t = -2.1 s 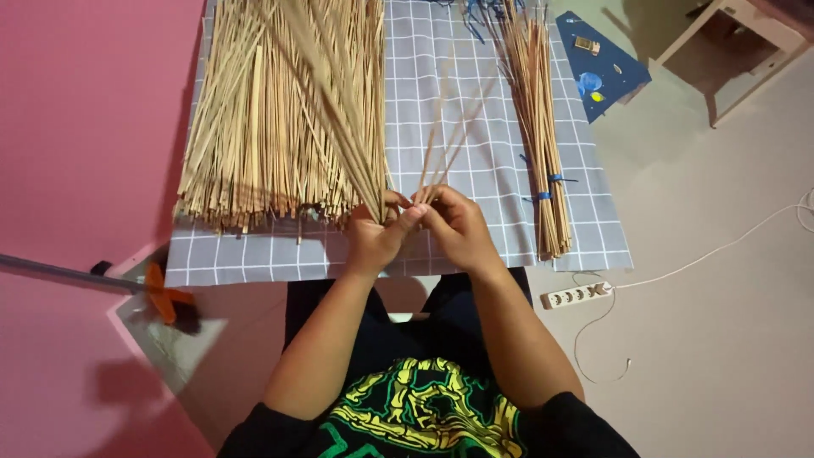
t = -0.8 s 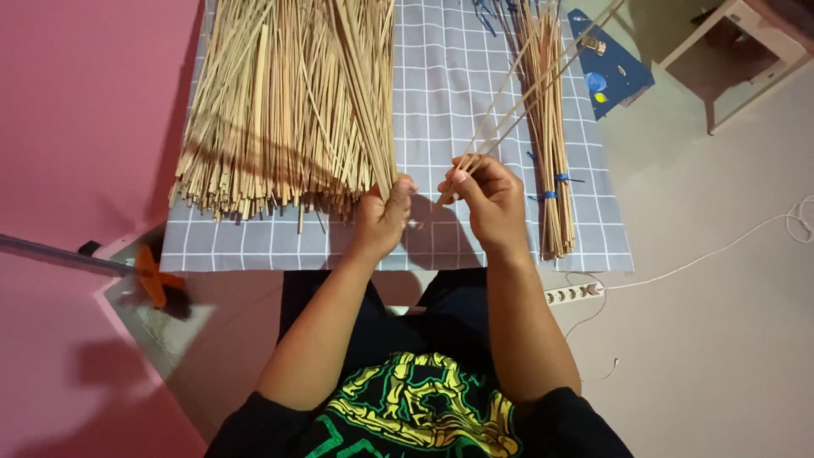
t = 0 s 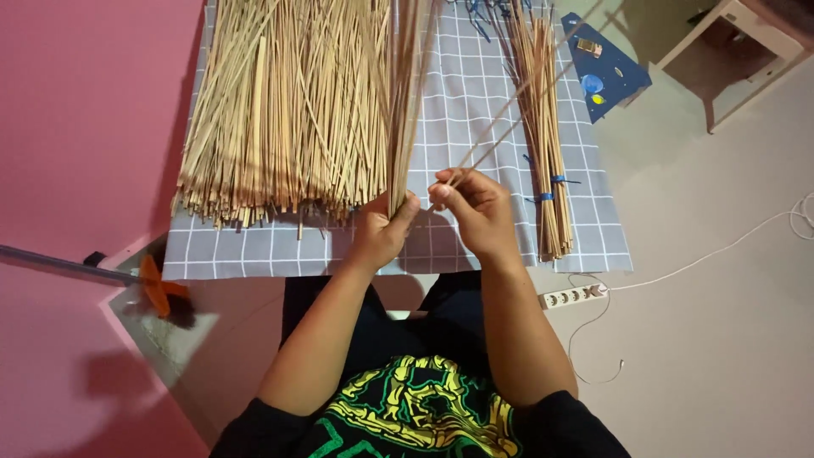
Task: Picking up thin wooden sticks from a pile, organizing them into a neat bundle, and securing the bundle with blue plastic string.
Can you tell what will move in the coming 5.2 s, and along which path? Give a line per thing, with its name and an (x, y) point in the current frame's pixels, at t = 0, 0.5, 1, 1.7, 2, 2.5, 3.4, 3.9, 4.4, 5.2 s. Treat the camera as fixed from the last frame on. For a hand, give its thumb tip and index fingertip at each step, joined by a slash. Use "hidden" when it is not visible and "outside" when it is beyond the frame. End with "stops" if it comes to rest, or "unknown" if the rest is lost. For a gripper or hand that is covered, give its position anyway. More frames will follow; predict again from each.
bundle of thin wooden sticks: (404, 95) (333, 101) (389, 98) (368, 115) (387, 106) (438, 91) (460, 96) (465, 134) (462, 79) (471, 96)
few thin wooden sticks: (509, 117) (513, 125) (470, 120) (451, 165) (455, 149) hidden hidden hidden hidden hidden
left hand: (416, 197)/(411, 222) (396, 193)/(407, 199) (414, 210)/(409, 225) (385, 179)/(393, 205) (401, 180)/(391, 220) (432, 209)/(412, 210) (423, 214)/(429, 213) (437, 225)/(435, 240) (450, 202)/(439, 211) (436, 206)/(432, 214)
right hand: (438, 188)/(437, 177) (436, 200)/(437, 176) (427, 190)/(430, 163) (441, 187)/(442, 180) (430, 193)/(432, 187) (424, 195)/(426, 190) (423, 194)/(428, 153) (453, 161)/(441, 162) (425, 160)/(427, 156) (426, 165)/(424, 176)

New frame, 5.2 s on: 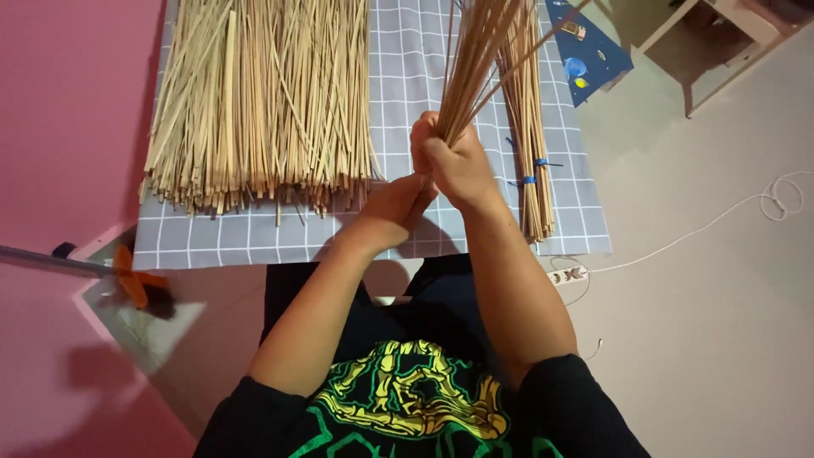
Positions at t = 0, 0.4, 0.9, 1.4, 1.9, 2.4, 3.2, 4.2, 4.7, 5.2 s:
bundle of thin wooden sticks: (468, 76) (488, 87) (435, 116) (468, 121) (392, 143) (409, 137) (318, 132) (262, 131) (325, 121) (364, 117)
single thin wooden stick: hidden hidden hidden hidden hidden hidden hidden (368, 43) (424, 50) (499, 92)
left hand: (431, 191)/(426, 200) (429, 215)/(437, 225) (419, 210)/(424, 233) (423, 247)/(415, 259) (418, 209)/(435, 231) (423, 200)/(441, 213) (361, 210)/(385, 236) (300, 204)/(313, 217) (346, 198)/(356, 215) (380, 184)/(387, 203)
right hand: (421, 148)/(419, 159) (443, 126)/(454, 175) (424, 166)/(402, 172) (457, 182)/(448, 193) (418, 231)/(408, 249) (431, 236)/(417, 253) (376, 247)/(373, 270) (410, 99)/(408, 89) (460, 125)/(457, 119) (501, 185)/(505, 174)

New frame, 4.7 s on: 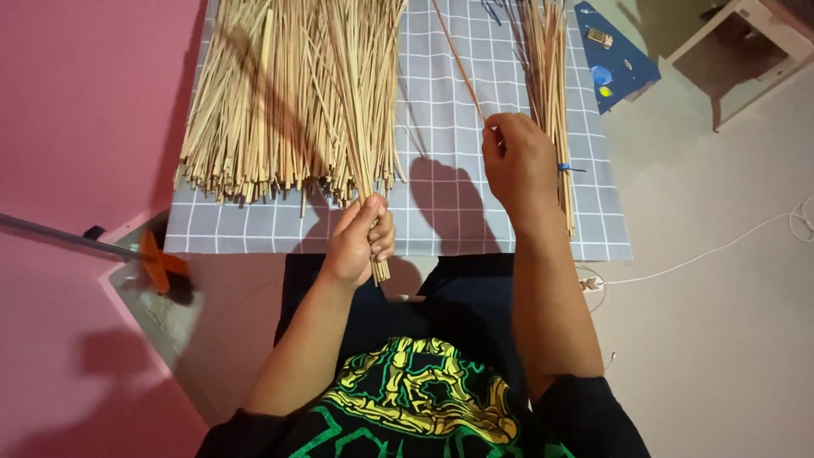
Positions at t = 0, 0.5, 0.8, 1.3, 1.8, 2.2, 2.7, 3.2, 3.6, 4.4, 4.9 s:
bundle of thin wooden sticks: (355, 121) (393, 119) (392, 114) (402, 117) (387, 118) (382, 114) (470, 112) (423, 107) (380, 118) (382, 123) (347, 121)
single thin wooden stick: (458, 57) (529, 103) (438, 136) hidden hidden hidden hidden hidden hidden hidden hidden
left hand: (370, 197)/(377, 215) (404, 186)/(410, 205) (409, 184)/(416, 203) (421, 184)/(422, 213) (405, 180)/(413, 205) (409, 184)/(413, 211) (468, 260)/(467, 229) (441, 217)/(453, 230) (418, 192)/(433, 200) (425, 195)/(423, 227) (420, 211)/(430, 241)
right hand: (488, 133)/(486, 127) (524, 195)/(529, 184) (453, 225)/(455, 211) (417, 245)/(417, 226) (525, 258)/(507, 237) (557, 254)/(549, 250) outside (704, 140)/(714, 83) (449, 250)/(434, 244) (423, 259)/(429, 242) (424, 264)/(415, 247)

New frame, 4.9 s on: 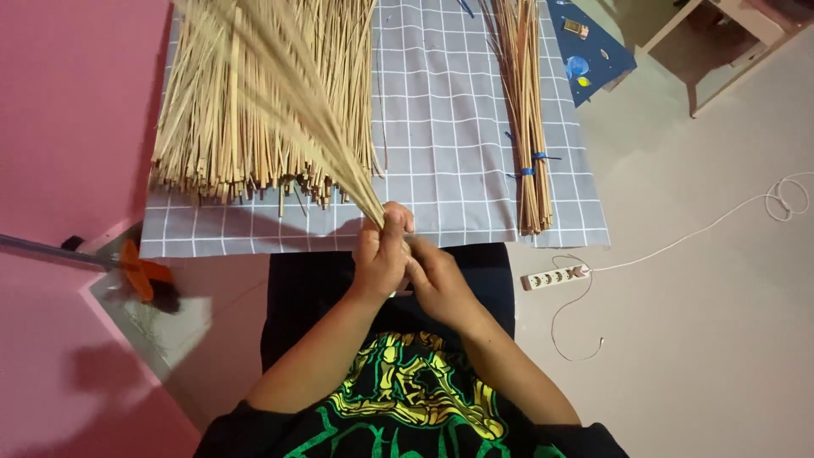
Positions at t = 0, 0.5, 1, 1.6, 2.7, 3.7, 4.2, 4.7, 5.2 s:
bundle of thin wooden sticks: (315, 121) (382, 112) (522, 108) (518, 124) (503, 94) (435, 82) (389, 97) (310, 89) (299, 98)
left hand: (394, 207)/(406, 236) (420, 195)/(413, 229) (447, 193)/(445, 191) (451, 231)/(449, 211) (416, 223)/(417, 208) (447, 179)/(444, 201) (431, 200)/(385, 152) (444, 147)/(460, 110) (430, 120)/(426, 117)
right hand: (403, 261)/(394, 244) (409, 246)/(393, 241) (439, 158)/(436, 163) (475, 147)/(479, 177) (426, 192)/(431, 205) (423, 228)/(411, 228) (440, 229)/(427, 236) (471, 160)/(469, 163) (474, 124)/(469, 132)

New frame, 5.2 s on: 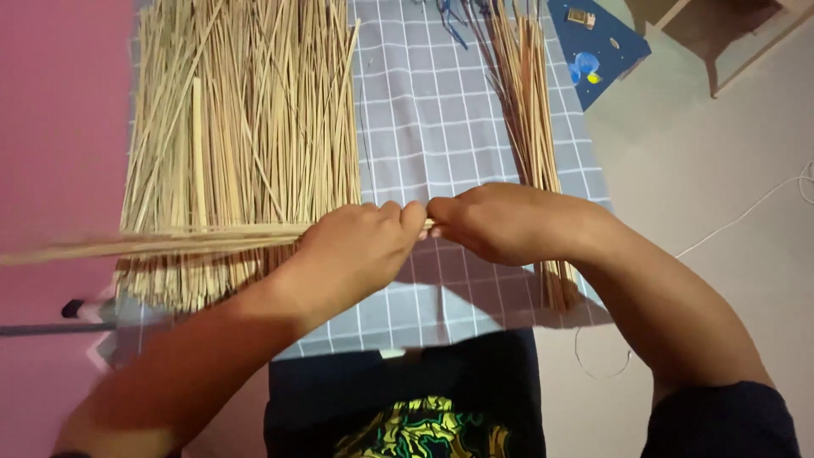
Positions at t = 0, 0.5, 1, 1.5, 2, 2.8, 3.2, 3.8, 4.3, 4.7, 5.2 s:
bundle of thin wooden sticks: (248, 237) (256, 210) (263, 213) (284, 247) (318, 271) (342, 263) (257, 238) (95, 192) (157, 248) (208, 332) (262, 299)
blue plastic string: hidden hidden hidden (381, 175) (405, 255) (354, 320) (329, 304) (237, 271) (328, 251) (695, 235) (532, 250)
blue plastic string: hidden hidden hidden (433, 156) (477, 216) (552, 167) outside hidden hidden hidden hidden
left hand: (400, 229)/(397, 222) (385, 179)/(372, 187) (379, 182)/(370, 189) (379, 212)/(364, 212) (383, 251)/(363, 253) (404, 262)/(392, 274) (319, 210)/(325, 224) (101, 157)/(157, 188) (91, 156)/(164, 171) (258, 283)/(305, 233) (319, 273)/(343, 248)
right hand: (450, 229)/(447, 233) (469, 39)/(475, 45) (484, 67)/(486, 70) (492, 192)/(480, 190) (545, 179)/(530, 176) (625, 128)/(609, 130) (680, 56)/(672, 54) outside (387, 294)/(372, 310) (622, 257)/(607, 260) (539, 263)/(523, 251)

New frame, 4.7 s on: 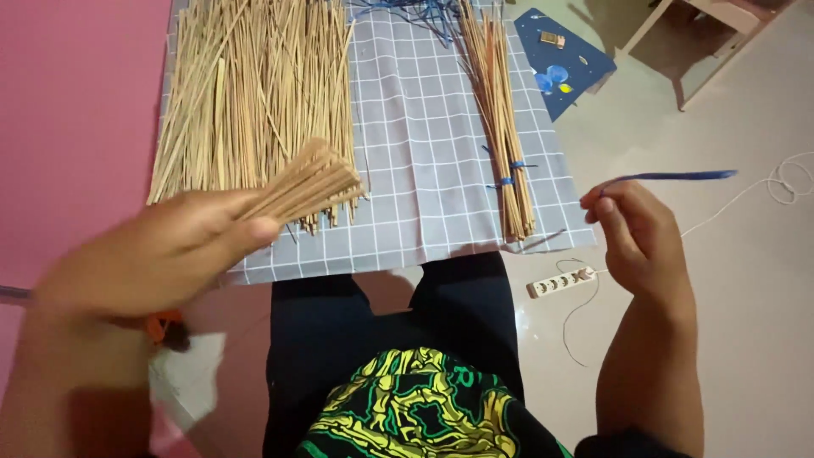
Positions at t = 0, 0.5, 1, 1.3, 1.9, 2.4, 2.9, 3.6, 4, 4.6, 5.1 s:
bundle of thin wooden sticks: (223, 235) (268, 228) (376, 271) (369, 275) (335, 283) (320, 297) (302, 292) (307, 281) (297, 297) (329, 292) (361, 290)
blue plastic string: (655, 177) (513, 200) (404, 217) (403, 226) (437, 249) (440, 261) (451, 285) (415, 244) (420, 275) (420, 267) (425, 228)
left hand: (267, 192)/(308, 160) (319, 204)/(341, 190) (427, 250)/(417, 259) (425, 246)/(411, 262) (410, 249)/(421, 209) (407, 263)/(407, 262) (422, 281)/(419, 277) (392, 243)/(388, 240) (409, 270)/(394, 279) (397, 258)/(393, 260) (416, 228)/(420, 244)
right hand: (593, 203)/(580, 207) (519, 211)/(505, 202) (429, 222)/(417, 213) (429, 241)/(430, 250) (421, 233)/(430, 251) (459, 255)/(445, 257) (451, 261)/(465, 267) (414, 258)/(413, 260) (432, 251)/(446, 262) (418, 248)/(414, 249) (435, 238)/(430, 242)

